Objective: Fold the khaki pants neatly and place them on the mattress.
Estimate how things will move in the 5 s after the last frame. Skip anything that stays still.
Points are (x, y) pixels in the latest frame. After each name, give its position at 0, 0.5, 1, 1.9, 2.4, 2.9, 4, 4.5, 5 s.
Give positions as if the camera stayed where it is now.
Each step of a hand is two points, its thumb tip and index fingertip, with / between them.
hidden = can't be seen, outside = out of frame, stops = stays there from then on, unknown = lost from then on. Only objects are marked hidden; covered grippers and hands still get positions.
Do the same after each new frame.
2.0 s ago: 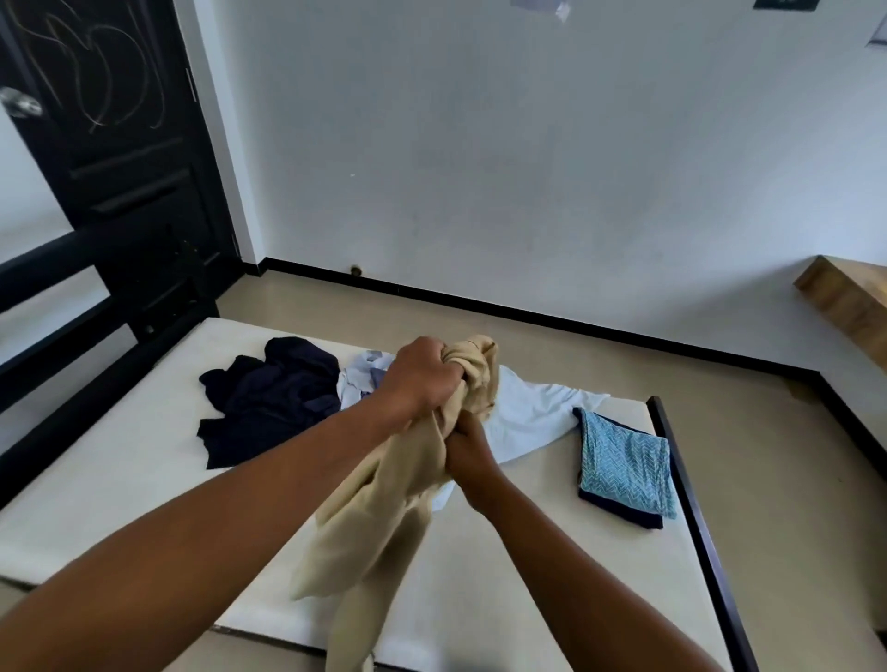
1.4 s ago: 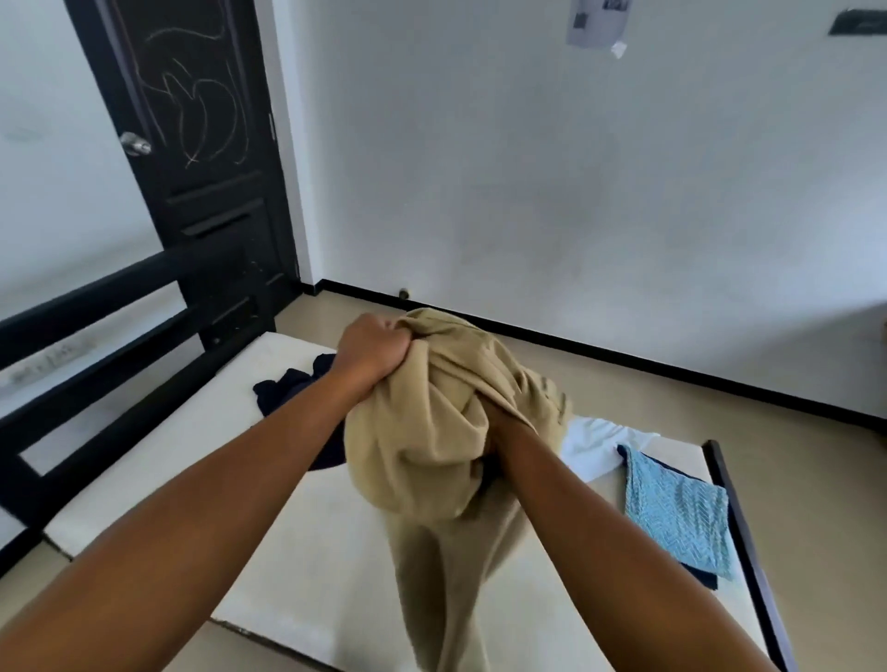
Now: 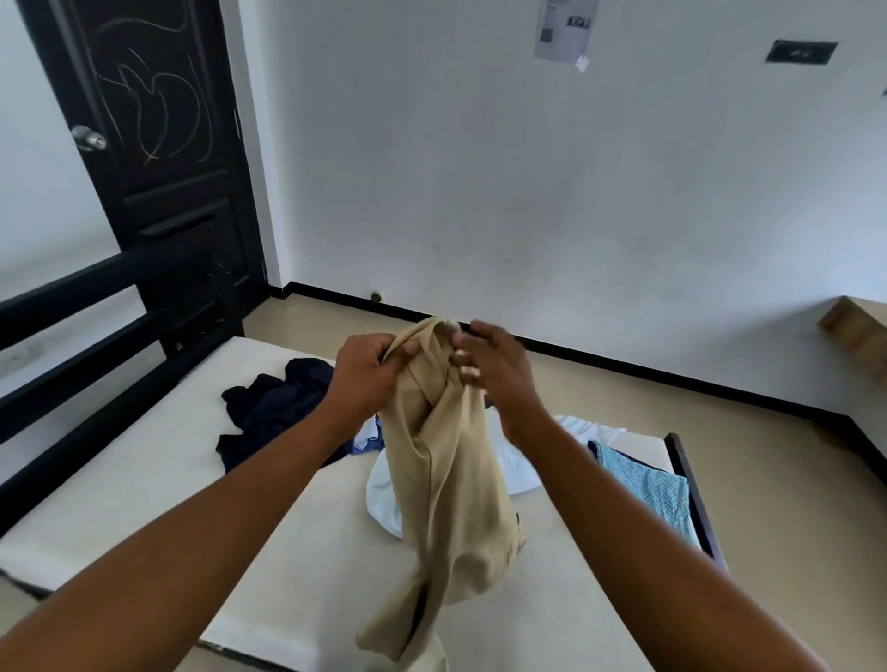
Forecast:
khaki pants: (446, 485) (378, 486) (388, 498) (335, 519) (337, 512) (379, 438) (395, 479) (370, 472) (370, 454)
left hand: (416, 338)/(396, 371) (331, 377)/(326, 397) (379, 374)/(366, 389) (391, 397)/(359, 406) (371, 379)/(347, 397) (355, 397)/(351, 436) (412, 337)/(383, 367) (351, 348)/(328, 388) (349, 317)/(336, 340)
right hand: (453, 336)/(463, 333) (457, 402)/(453, 392) (436, 416)/(425, 398) (386, 480)/(388, 484) (370, 434)/(365, 439) (453, 266)/(450, 252) (424, 382)/(414, 387) (406, 361)/(399, 357) (432, 331)/(429, 323)

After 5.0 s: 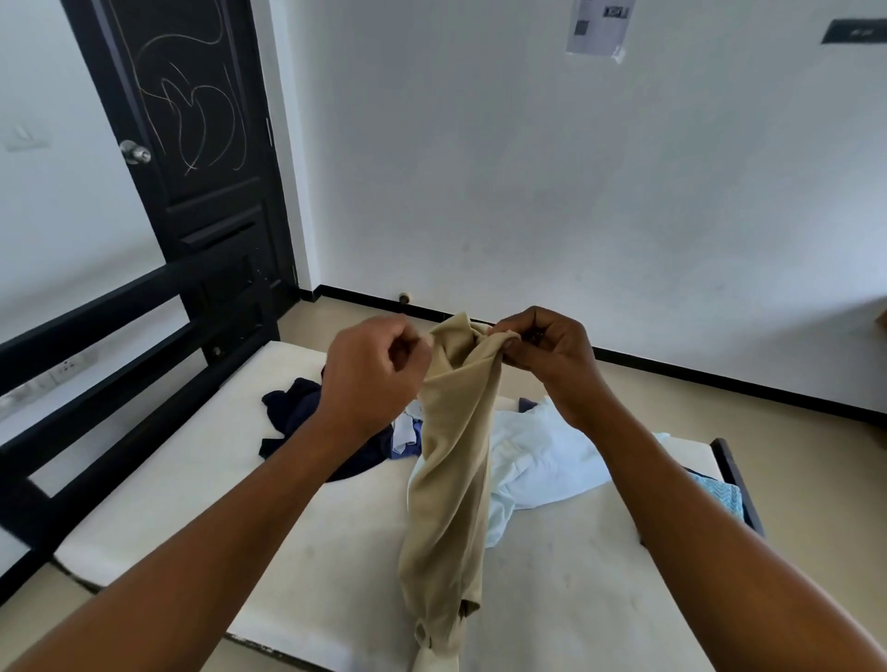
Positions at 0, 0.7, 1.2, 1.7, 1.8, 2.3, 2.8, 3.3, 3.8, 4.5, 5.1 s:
khaki pants: (449, 478) (463, 497) (445, 478) (429, 498) (426, 500) (448, 484) (450, 494) (452, 504) (450, 469) (423, 492) (421, 499)
left hand: (424, 336)/(412, 359) (472, 389)/(468, 395) (428, 315)/(435, 342) (424, 326)/(422, 361) (422, 331)/(418, 365) (416, 338)/(406, 373) (455, 376)/(460, 373) (436, 385)/(432, 394) (412, 305)/(429, 306) (427, 329)/(433, 347) (410, 340)/(418, 358)
right hand: (505, 347)/(501, 339) (520, 374)/(507, 380) (510, 351)/(507, 376) (443, 411)/(465, 391) (446, 410)/(466, 397) (497, 333)/(494, 361) (495, 328)/(505, 361) (473, 345)/(483, 373) (509, 357)/(511, 381) (465, 389)/(480, 400) (499, 377)/(496, 376)

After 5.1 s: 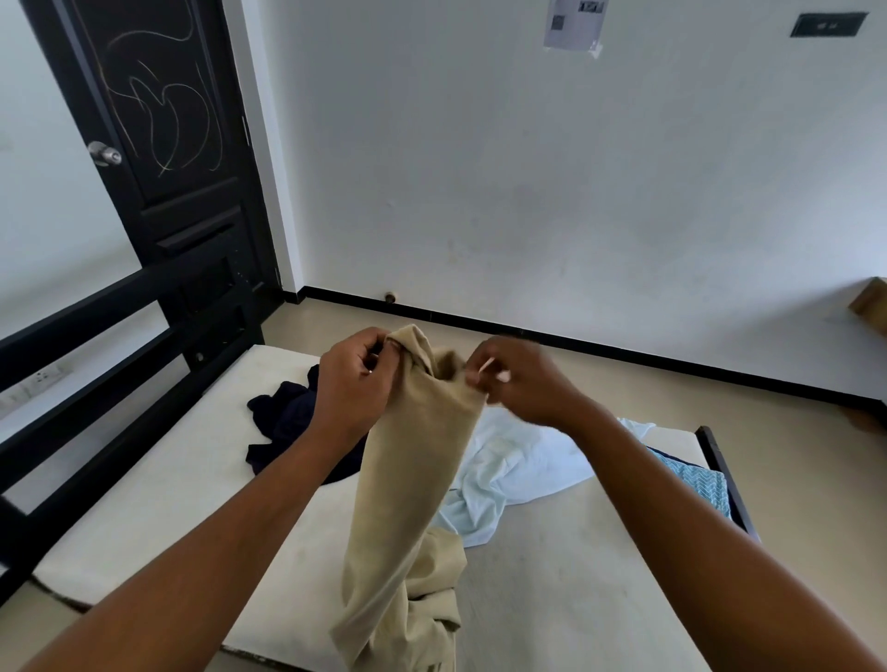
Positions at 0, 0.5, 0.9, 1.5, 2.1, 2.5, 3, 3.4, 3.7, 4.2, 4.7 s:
khaki pants: (407, 499) (432, 496) (416, 480) (401, 515) (402, 513) (404, 508) (409, 502) (401, 505) (457, 436) (416, 495) (437, 445)
left hand: (391, 339)/(400, 356) (418, 383)/(427, 351) (405, 314)/(404, 308) (426, 378)/(436, 370) (417, 393)/(416, 383) (407, 376)/(397, 368) (402, 358)/(402, 356) (430, 357)/(426, 338) (430, 485)/(412, 492) (440, 346)/(437, 347) (398, 440)/(394, 432)
right hand: (483, 373)/(479, 372) (496, 333)/(492, 340) (489, 359)/(489, 363) (462, 422)/(455, 428) (473, 387)/(477, 369) (490, 351)/(487, 342) (465, 363)/(481, 369) (427, 385)/(427, 372) (484, 271)/(483, 264) (434, 428)/(439, 419) (488, 289)/(478, 289)

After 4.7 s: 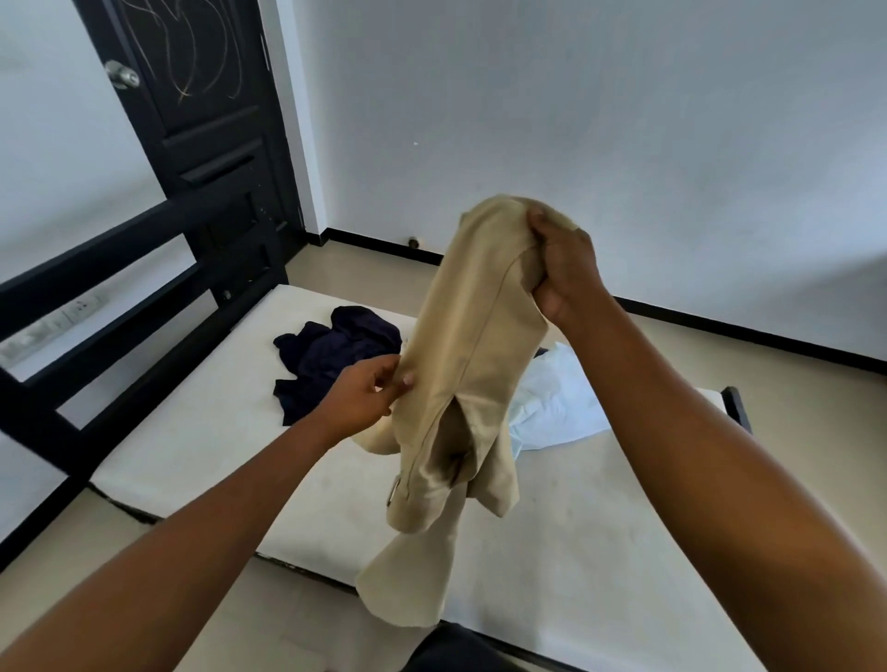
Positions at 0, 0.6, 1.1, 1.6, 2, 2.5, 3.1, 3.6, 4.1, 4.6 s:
khaki pants: (460, 381) (508, 341) (473, 407) (453, 399) (484, 361) (411, 384) (407, 415) (415, 414) (432, 404) (446, 351)
left hand: (422, 374)/(417, 368) (462, 406)/(437, 377) (468, 289)/(467, 287) (454, 346)/(445, 314) (358, 337)/(364, 358) (388, 231)/(373, 266) (320, 312)/(319, 320) (374, 302)/(377, 318) (368, 290)/(347, 298) (378, 141)/(362, 186)
right hand: (524, 220)/(512, 221) (592, 212)/(591, 201) (579, 266)/(596, 264) (478, 258)/(495, 269) (570, 185)/(567, 205) (553, 373)/(569, 371) (589, 354)/(588, 355) (594, 345)/(583, 338) (625, 333)/(613, 343) (600, 335)/(586, 287)

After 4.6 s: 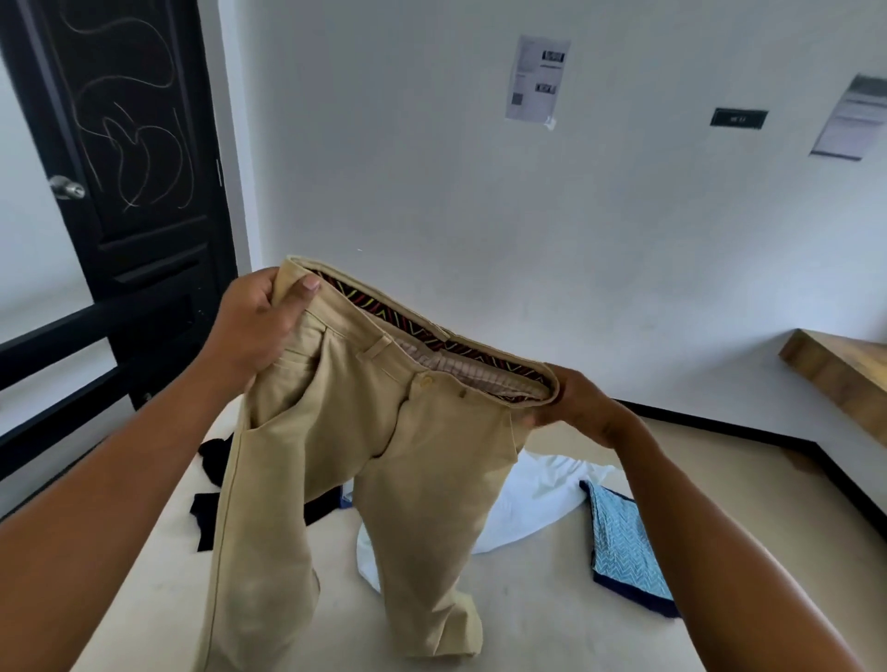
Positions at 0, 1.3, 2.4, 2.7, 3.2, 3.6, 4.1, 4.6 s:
khaki pants: (381, 457) (395, 368) (430, 395) (456, 365) (485, 346) (471, 334) (456, 365) (372, 495)
left hand: (317, 275)/(302, 309) (309, 179)/(294, 210) (314, 322)/(333, 321) (347, 373)/(369, 406) (376, 314)/(358, 305) (365, 302)/(360, 289) (333, 317)/(348, 342) (293, 389)/(294, 392)
right hand: (523, 433)/(509, 388) (503, 206)/(529, 229) (454, 225)/(456, 222) (525, 164)/(510, 164) (615, 150)/(589, 155) (639, 162)/(614, 162) (604, 165)/(583, 173) (453, 413)/(457, 424)

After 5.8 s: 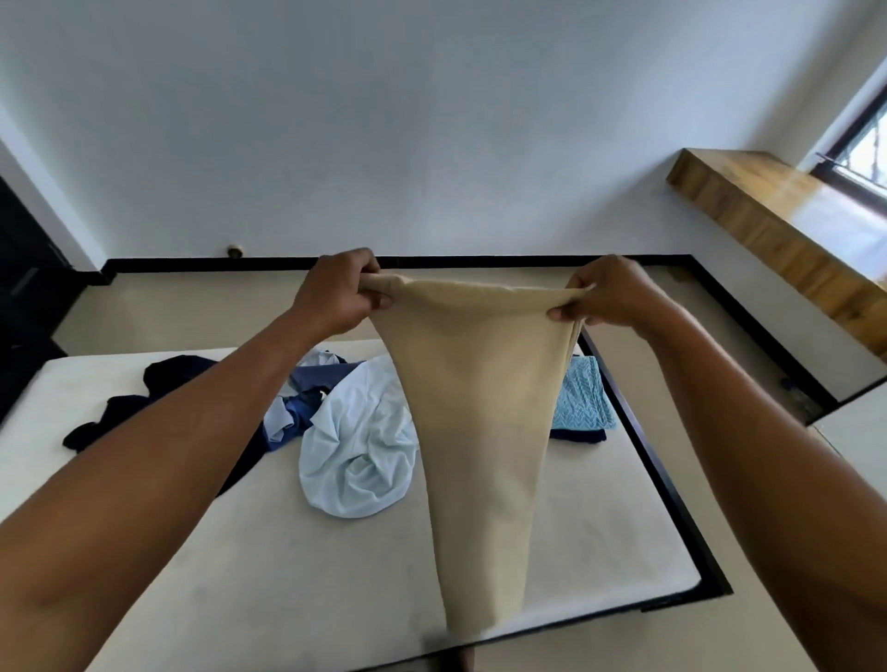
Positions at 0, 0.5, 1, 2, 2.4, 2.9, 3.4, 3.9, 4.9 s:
khaki pants: (480, 423) (501, 290) (471, 497) (471, 516) (471, 520) (481, 514) (537, 462) (583, 383) (568, 378)
left hand: (389, 305)/(377, 283) (415, 259)/(421, 256) (381, 554)/(388, 548) (432, 460)/(426, 442) (453, 520)/(423, 529) (461, 512)/(458, 516) (515, 455)/(512, 454) (568, 380)/(560, 376) (549, 429)/(549, 404)
right hand: (551, 318)/(570, 307) (562, 267)/(579, 256) (535, 579)/(531, 569) (531, 489)/(530, 484) (495, 515)/(511, 531) (504, 510)/(509, 517) (569, 461)/(569, 466) (614, 382)/(612, 380) (592, 425)/(592, 402)

